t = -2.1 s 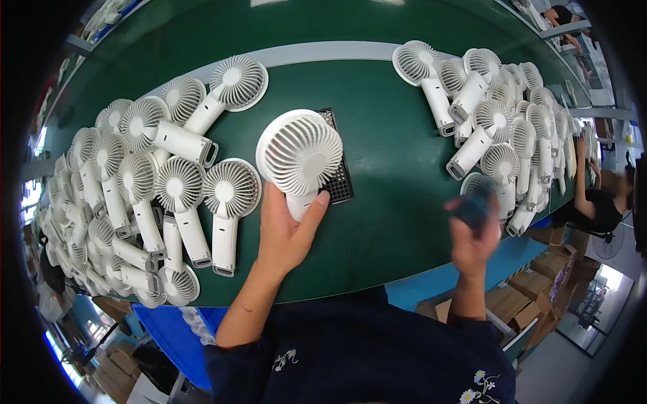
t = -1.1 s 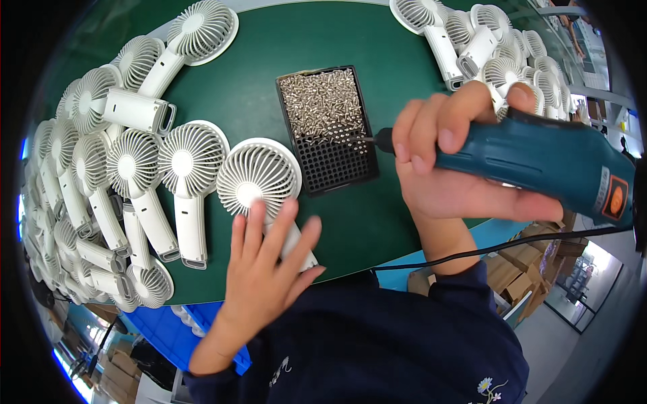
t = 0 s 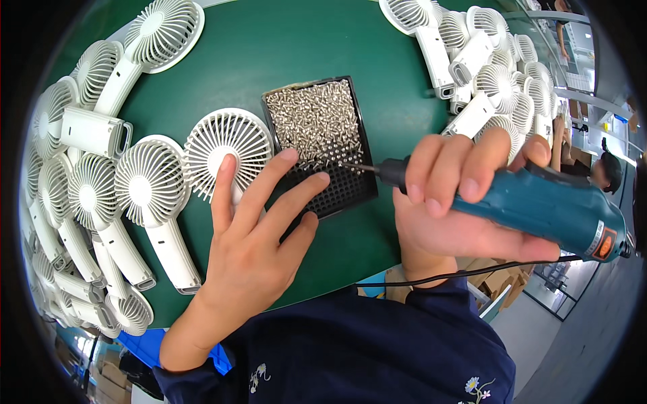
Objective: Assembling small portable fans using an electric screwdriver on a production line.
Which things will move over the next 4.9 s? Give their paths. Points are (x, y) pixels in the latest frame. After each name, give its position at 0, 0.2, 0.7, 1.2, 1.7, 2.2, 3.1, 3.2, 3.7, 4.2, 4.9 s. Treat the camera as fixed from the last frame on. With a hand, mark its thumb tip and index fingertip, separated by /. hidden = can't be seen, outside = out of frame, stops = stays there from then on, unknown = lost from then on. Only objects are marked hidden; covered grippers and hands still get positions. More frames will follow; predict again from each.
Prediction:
teal electric screwdriver: (516, 202) (506, 207) (489, 268) (423, 348) (419, 337) (408, 350) (499, 235) (505, 248) (509, 219) (500, 192) (478, 290)
white handheld fan: (235, 177) (232, 175) (232, 176) (247, 177) (250, 171) (250, 170) (244, 168) (244, 170) (240, 171) (243, 166) (241, 173)
left hand: (299, 225)/(294, 225) (316, 235)/(312, 208) (310, 236)/(312, 218) (287, 257)/(282, 224) (291, 250)/(289, 217) (291, 250)/(290, 217) (295, 248)/(281, 213) (292, 244)/(280, 216) (292, 237)/(279, 221) (311, 232)/(309, 221) (307, 260)/(299, 251)
right hand: (557, 265)/(552, 132) (561, 264)/(550, 148) (532, 322)/(539, 225) (470, 392)/(457, 340) (462, 388)/(436, 326) (438, 403)/(409, 347) (551, 294)/(557, 187) (546, 310)/(561, 207) (541, 276)/(554, 169) (528, 249)/(522, 134) (526, 335)/(532, 263)

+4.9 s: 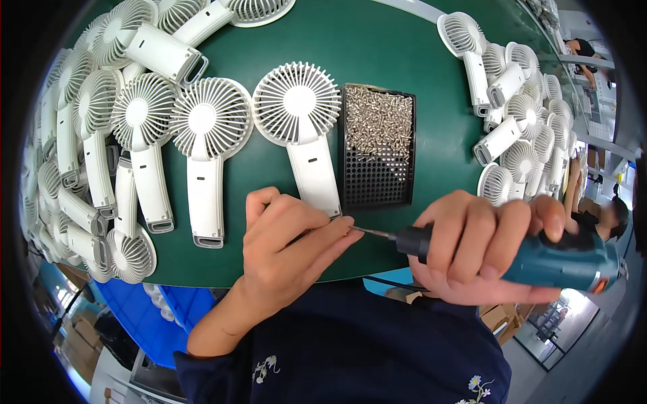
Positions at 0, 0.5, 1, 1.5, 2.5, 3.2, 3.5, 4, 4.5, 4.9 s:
teal electric screwdriver: (516, 255) (512, 238) (506, 246) (472, 339) (517, 312) (542, 226) (539, 250) (546, 226) (531, 214) (523, 220)
white handheld fan: (304, 133) (304, 133) (304, 133) (305, 133) (312, 130) outside outside hidden hidden hidden
white handheld fan: (208, 151) (208, 151) (208, 151) (208, 151) (208, 151) (208, 151) (208, 151) (209, 151) (285, 131) (288, 134)
left hand: (344, 236)/(342, 221) (343, 252)/(342, 228) (342, 258)/(338, 242) (328, 234)/(329, 215) (335, 224)/(338, 196) outside outside (221, 223)/(206, 160) (311, 204)/(325, 152) (314, 212)/(327, 164)
right hand: (555, 304)/(560, 219) (564, 271)/(550, 187) (555, 275)/(539, 196) (476, 397)/(505, 325) (534, 372)/(572, 284) (537, 272)/(535, 186) (528, 301)/(545, 210) (558, 278)/(557, 177) (549, 279)/(551, 161) (543, 292)/(548, 164)

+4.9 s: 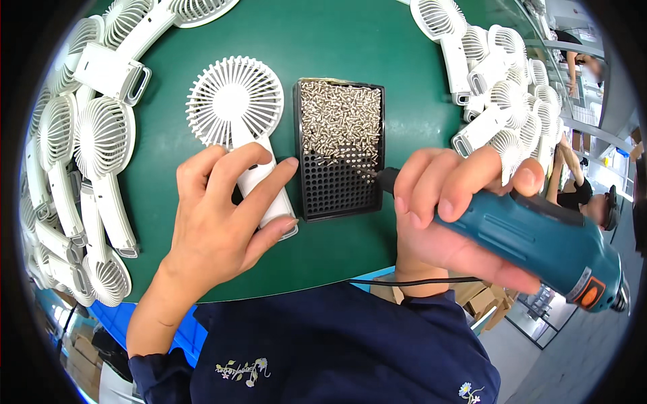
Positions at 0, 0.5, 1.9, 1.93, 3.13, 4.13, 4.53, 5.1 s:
teal electric screwdriver: (511, 232) (510, 232) (515, 283) (518, 268) (523, 210) (457, 327) (422, 344) (450, 343)
white handheld fan: (246, 136) (258, 136) (267, 130) (266, 129) (265, 124) stops
left hand: (278, 220)/(286, 169) (284, 227)/(299, 160) (289, 221)/(309, 160) (287, 219)/(306, 159) (286, 214)/(303, 152) (287, 218)/(303, 153) stops
right hand: (530, 307)/(545, 171) (522, 310)/(537, 175) (536, 358)/(580, 245) (540, 347)/(579, 228) (539, 284)/(550, 141) (483, 390)/(519, 286) outside/(463, 329) outside/(506, 332)

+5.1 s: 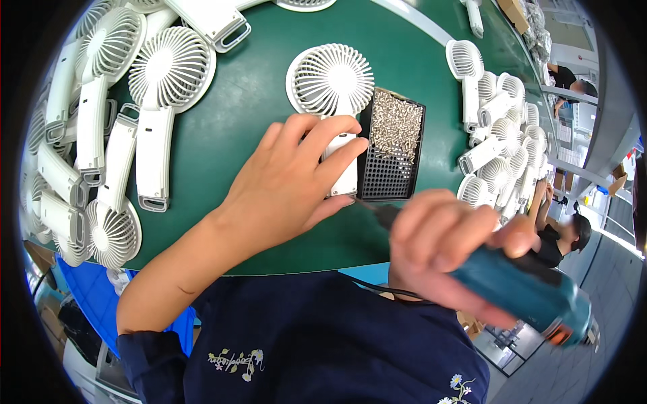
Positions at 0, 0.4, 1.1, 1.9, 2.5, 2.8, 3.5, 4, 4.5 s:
teal electric screwdriver: (490, 273) (516, 220) (512, 221) (521, 222) (506, 223) (503, 215) (505, 220) (495, 242) (483, 269)
white handheld fan: (336, 111) (322, 101) outside (478, 20) stops
white handheld fan: (197, 10) (197, 10) (197, 10) outside (294, 107) (313, 119) (321, 115) stops
left hand: (328, 200)/(363, 144) (319, 195)/(341, 137) (430, 9)/outside (244, 9)/outside (311, 193)/(320, 150) (319, 205)/(339, 161) (343, 212)/(351, 194) (334, 215)/(342, 200) (332, 212)/(347, 196)
right hand: (507, 336)/(531, 240) (527, 262)/(534, 188) (517, 256)/(515, 188) (518, 260)/(516, 178) (509, 271)/(524, 188) (508, 274)/(520, 177) (542, 260)/(539, 183) (526, 293)/(534, 211) (492, 336)/(511, 237)

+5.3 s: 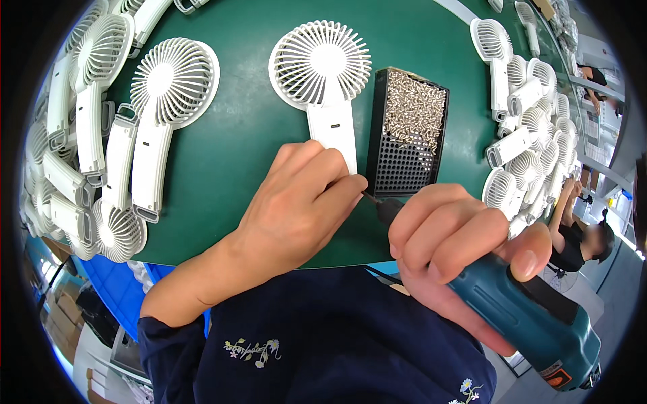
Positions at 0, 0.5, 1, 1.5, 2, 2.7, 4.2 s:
teal electric screwdriver: (495, 293) (493, 295) (539, 263) (538, 227) (531, 243) (528, 265) (559, 244)
white handheld fan: (328, 101) (322, 108) (401, 72) (502, 67) (400, 74) (427, 129) (328, 113)
left hand: (347, 199)/(362, 185) (348, 198)/(362, 183) (348, 193)/(361, 179) (341, 193)/(354, 180) (357, 196)/(368, 179) (344, 204)/(352, 193) (347, 189)/(363, 133)
right hand: (492, 367)/(536, 266) (491, 371)/(526, 270) (546, 334)/(589, 236) (543, 296)/(574, 182) (559, 299)/(578, 210) (546, 328)/(577, 229) (566, 297)/(586, 210)

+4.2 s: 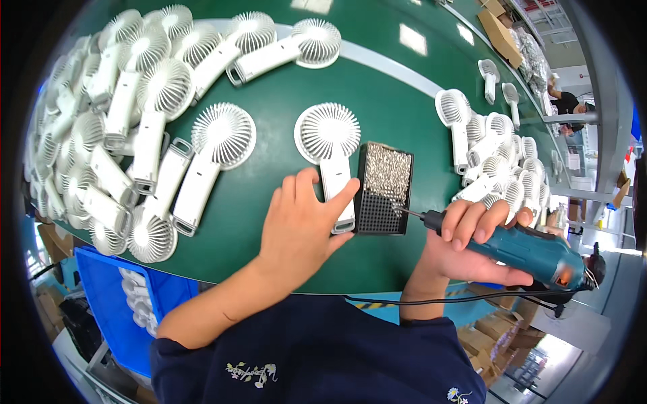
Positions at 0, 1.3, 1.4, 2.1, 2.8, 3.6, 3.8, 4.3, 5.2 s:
teal electric screwdriver: (511, 247) (500, 244) (504, 255) (489, 250) (467, 282) (445, 310) (438, 307) (499, 240) (498, 261)
white handheld fan: (333, 160) (438, 16) stops
white handheld fan: (291, 50) (334, 55) (341, 80) (327, 182) (319, 182) (321, 182) (323, 181) (323, 173) (336, 168)
left hand: (340, 231)/(353, 186) (329, 71)/(344, 36) (332, 100)/(333, 50) (358, 253)/(369, 236) (334, 262)/(340, 249) (329, 257)/(338, 244) (331, 256)/(339, 244) (340, 240)/(343, 235) (334, 246)/(356, 204)
right hand: (532, 290)/(527, 214) (506, 271)/(506, 205) (504, 285)/(510, 224) (527, 272)/(514, 213) (493, 312)/(484, 257) (439, 339)/(429, 275) (436, 324)/(431, 278) (516, 288)/(517, 197) (524, 309)/(525, 222)

